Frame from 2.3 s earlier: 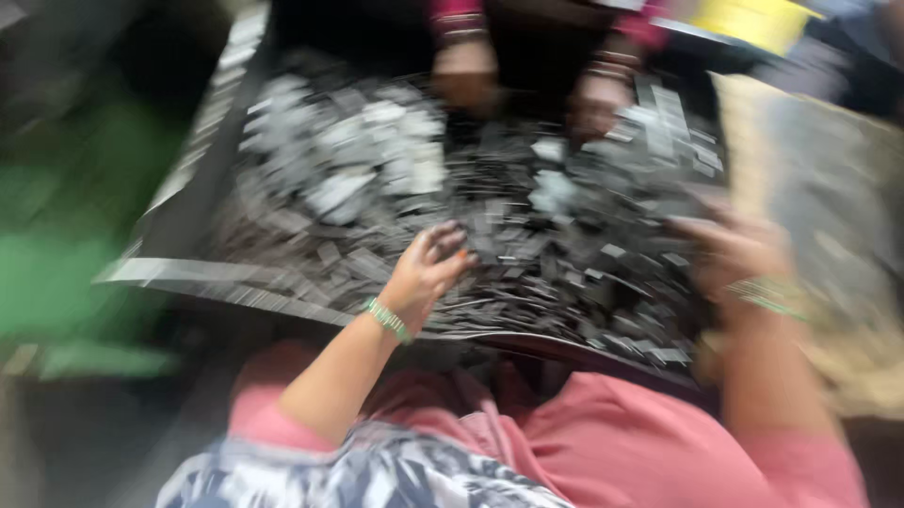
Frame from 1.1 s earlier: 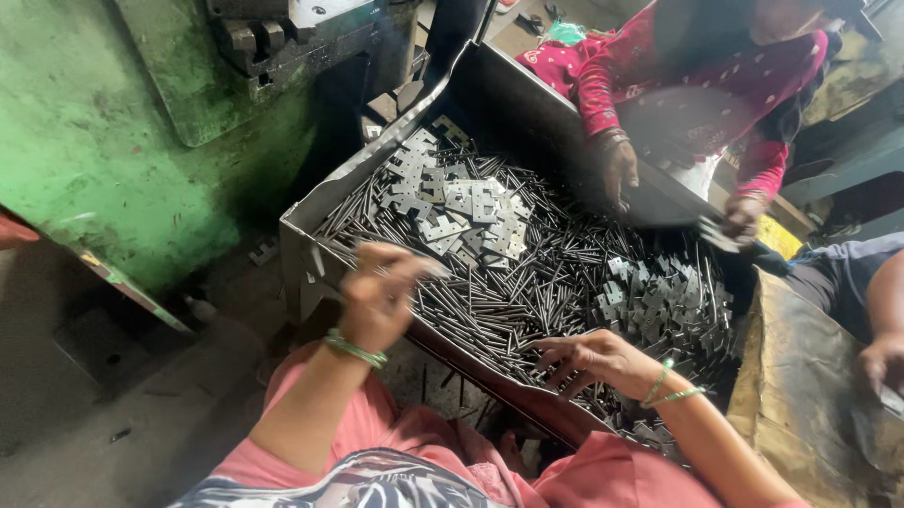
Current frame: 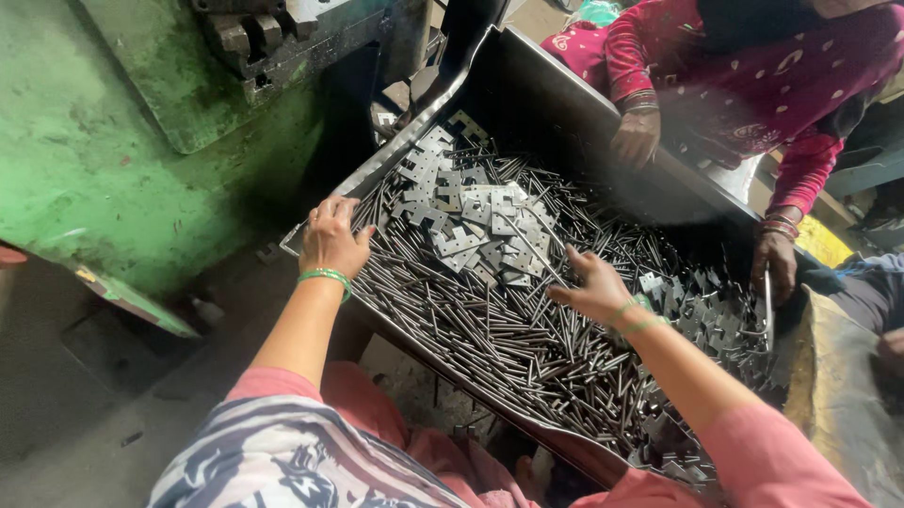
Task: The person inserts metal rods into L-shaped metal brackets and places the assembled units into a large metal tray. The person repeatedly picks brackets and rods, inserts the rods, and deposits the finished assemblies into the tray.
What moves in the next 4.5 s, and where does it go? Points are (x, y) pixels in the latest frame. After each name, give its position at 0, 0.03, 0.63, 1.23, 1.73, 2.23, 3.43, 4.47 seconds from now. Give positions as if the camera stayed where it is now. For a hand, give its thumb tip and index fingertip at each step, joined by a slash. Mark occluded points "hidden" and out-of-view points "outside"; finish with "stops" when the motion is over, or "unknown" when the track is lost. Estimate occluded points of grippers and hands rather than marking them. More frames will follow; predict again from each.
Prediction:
long metal tongs: (544, 247) (536, 241) (425, 169) (496, 252) (619, 355) (443, 286) (542, 334) (430, 243)
bunch of notched metal plates: (477, 233) (477, 233) (477, 233) (485, 253) (544, 370) (544, 370) (544, 370) hidden
left hand: (370, 229)/(356, 204) (369, 229)/(355, 205) (367, 233)/(357, 210) (359, 236)/(352, 217) (352, 225)/(348, 210) (334, 221)/(337, 202) (349, 225)/(339, 192) (350, 234)/(343, 218)
right hand: (548, 296)/(569, 246) (541, 285)/(563, 234) (455, 215)/(454, 165) (545, 289)/(531, 240) (675, 412)/(658, 345) (494, 331)/(484, 261) (592, 380)/(573, 322) (445, 297)/(458, 252)

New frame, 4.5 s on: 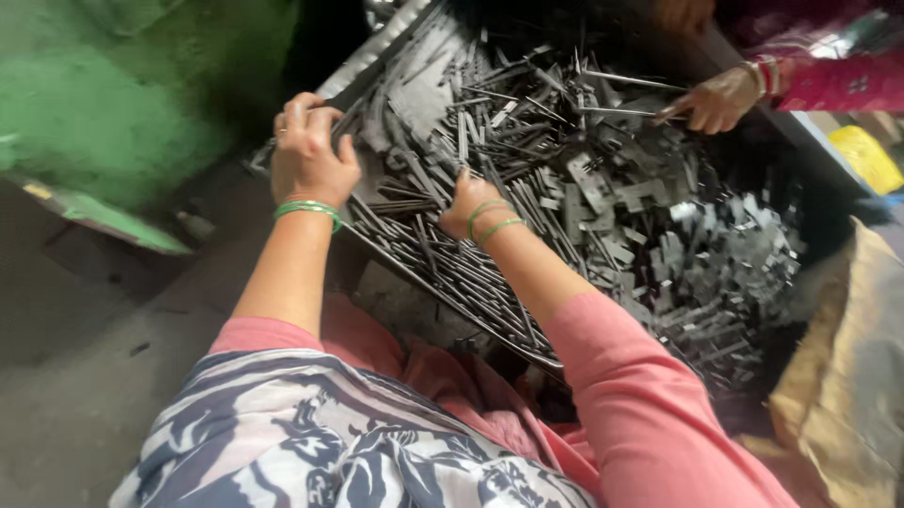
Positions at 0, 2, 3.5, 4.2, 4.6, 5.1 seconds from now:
long metal tongs: (441, 158) (803, 295) (633, 206) (535, 139) stops
left hand: (346, 144)/(337, 123) (314, 116)/(282, 140) (498, 244)/(520, 227) (483, 235)/(495, 223) (440, 234)/(437, 201) (604, 273)/(606, 245)
right hand: (455, 222)/(472, 171) (736, 311)/(795, 325) (645, 267)/(650, 230) (569, 79)/(531, 93) (792, 238)/(766, 219) (681, 283)/(694, 253)

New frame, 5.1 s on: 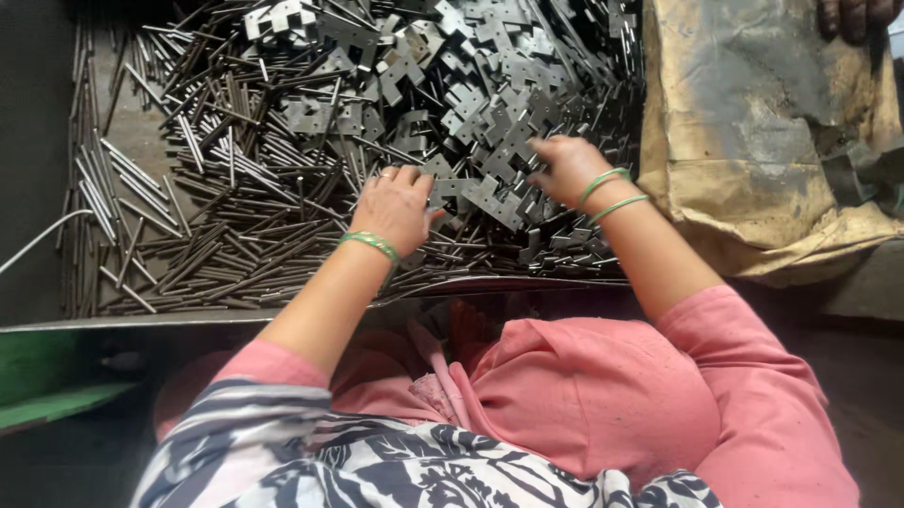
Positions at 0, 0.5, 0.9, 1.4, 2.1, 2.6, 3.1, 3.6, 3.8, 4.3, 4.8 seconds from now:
notched metal hinge plate: hidden (507, 208) (527, 213) (528, 215) (474, 176) (843, 152) (774, 182) (774, 182) hidden hidden hidden
notched metal hinge plate: hidden hidden hidden (444, 260) (468, 175) (840, 154) (767, 181) (767, 181) hidden hidden hidden
thin metal rod: hidden (465, 217) (408, 183) hidden hidden hidden hidden hidden hidden hidden hidden
notched metal hinge plate: hidden hidden hidden hidden hidden hidden hidden (423, 194) (407, 203) (353, 171) (487, 202)
notched metal hinge plate: hidden hidden hidden hidden hidden hidden hidden hidden (565, 172) (555, 195) (495, 202)
left hand: (434, 217)/(422, 188) (436, 220)/(439, 201) (397, 172)/(395, 159) (432, 256)/(439, 249) (439, 144)/(483, 156) (472, 201)/(457, 179) (450, 160)/(456, 158) (428, 214)/(401, 196) (396, 214)/(396, 206) (360, 145)/(366, 145) (485, 193)/(495, 200)
right hand: (527, 181)/(528, 141) (518, 214)/(507, 187) (530, 224)/(522, 203) (535, 227)/(527, 209) (498, 211)/(493, 159) (795, 183)/(824, 137) (586, 163)/(569, 140) (572, 176)/(558, 173) (567, 184)/(556, 171) (564, 174)/(562, 160) (506, 232)/(492, 182)

